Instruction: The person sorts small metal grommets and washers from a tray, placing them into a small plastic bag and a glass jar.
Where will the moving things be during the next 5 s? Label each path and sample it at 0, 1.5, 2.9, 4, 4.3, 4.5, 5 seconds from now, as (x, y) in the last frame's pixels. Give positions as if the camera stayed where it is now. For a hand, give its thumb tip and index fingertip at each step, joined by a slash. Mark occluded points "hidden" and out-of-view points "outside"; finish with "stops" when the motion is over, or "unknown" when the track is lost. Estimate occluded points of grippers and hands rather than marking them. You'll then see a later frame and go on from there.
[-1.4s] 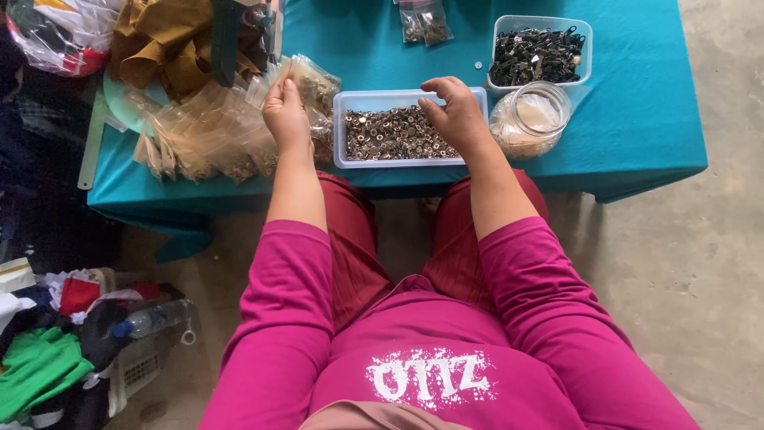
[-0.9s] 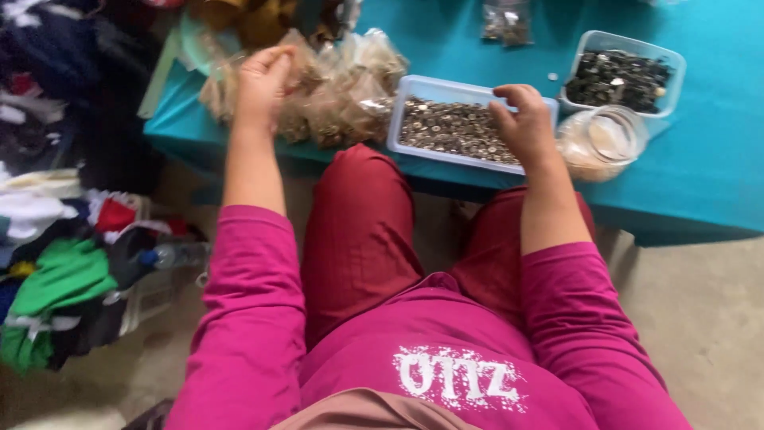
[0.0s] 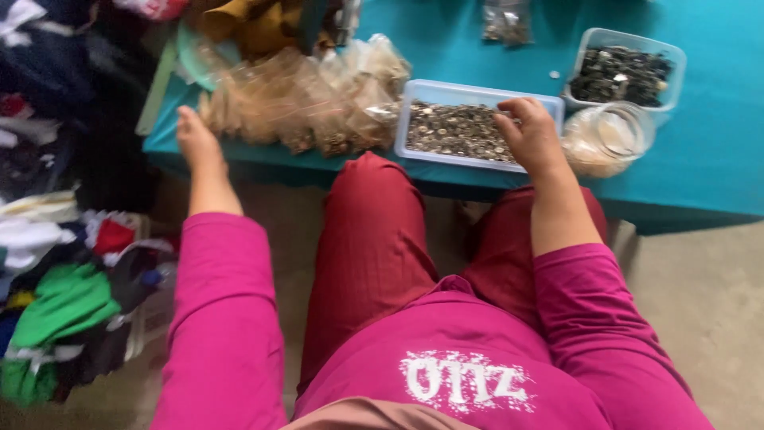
small clear zip bag: hidden (559, 107) (473, 141) (472, 173) (447, 98) (433, 95) (436, 94)
left hand: (182, 108)/(195, 107) (493, 148)/(498, 127) (481, 133)/(474, 121) (488, 172)/(498, 156) (449, 93)/(454, 79) (427, 81)/(433, 68) (434, 85)/(434, 65)
right hand: (495, 115)/(498, 104) (567, 102)/(570, 106) (478, 143)/(475, 137) (483, 172)/(470, 166) (500, 87)/(488, 84) (435, 137)/(437, 138) (459, 125)/(470, 108)

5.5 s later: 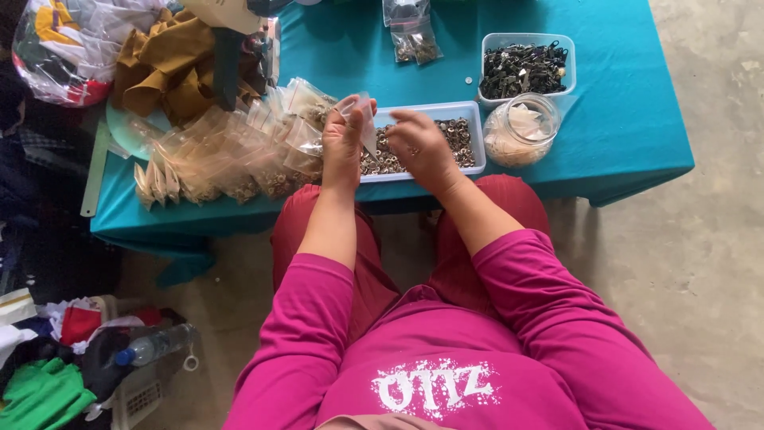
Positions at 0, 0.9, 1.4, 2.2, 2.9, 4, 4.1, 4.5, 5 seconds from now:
small clear zip bag: (362, 122) (395, 141) (390, 137) (397, 143) stops
left hand: (356, 111)/(356, 98) (403, 152)/(397, 123) (397, 146)/(392, 121) (403, 151)/(399, 127) (408, 156)/(405, 133) stops
right hand: (388, 136)/(388, 135) (414, 166)/(411, 153) (423, 139)/(419, 122) (422, 128)/(417, 109) (421, 144)/(414, 125) (418, 139)/(412, 115) (415, 141)/(410, 115) (413, 146)/(405, 124) (414, 144)/(405, 123)

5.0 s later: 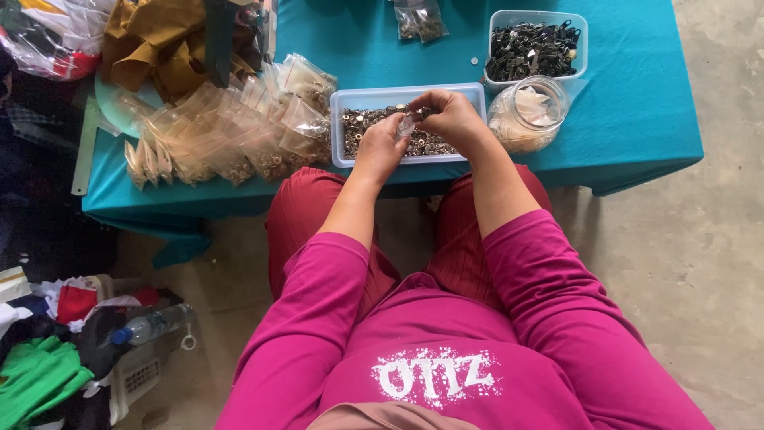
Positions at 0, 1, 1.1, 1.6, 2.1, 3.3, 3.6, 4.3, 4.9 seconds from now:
right hand: (417, 127)/(408, 104) (414, 121)/(407, 109) (414, 119)/(405, 108) (412, 119)/(399, 105) (422, 119)/(391, 96) (428, 115)/(421, 101) (429, 111)/(426, 95) (420, 119)/(415, 102) (420, 118)/(413, 101)

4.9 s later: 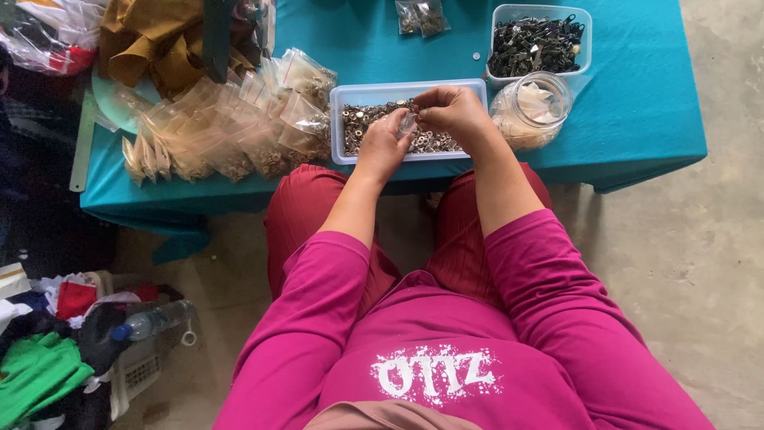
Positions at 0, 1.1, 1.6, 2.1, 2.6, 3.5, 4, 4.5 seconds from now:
small clear zip bag: (406, 124) (407, 125) (404, 125) (403, 124) (384, 105) (380, 103) (408, 121) (409, 122)
left hand: (413, 135)/(409, 110) (411, 135)/(407, 111) (413, 133)/(408, 109) (410, 132)/(408, 113) (393, 105)/(387, 87) (381, 95)/(373, 76) (414, 134)/(408, 103) (415, 135)/(410, 103)
right hand: (420, 115)/(414, 97) (421, 114)/(407, 105) (407, 100)/(397, 86) (445, 83)/(395, 66) (418, 126)/(410, 122) (427, 113)/(421, 103) (427, 106)/(425, 94) (420, 115)/(418, 102)

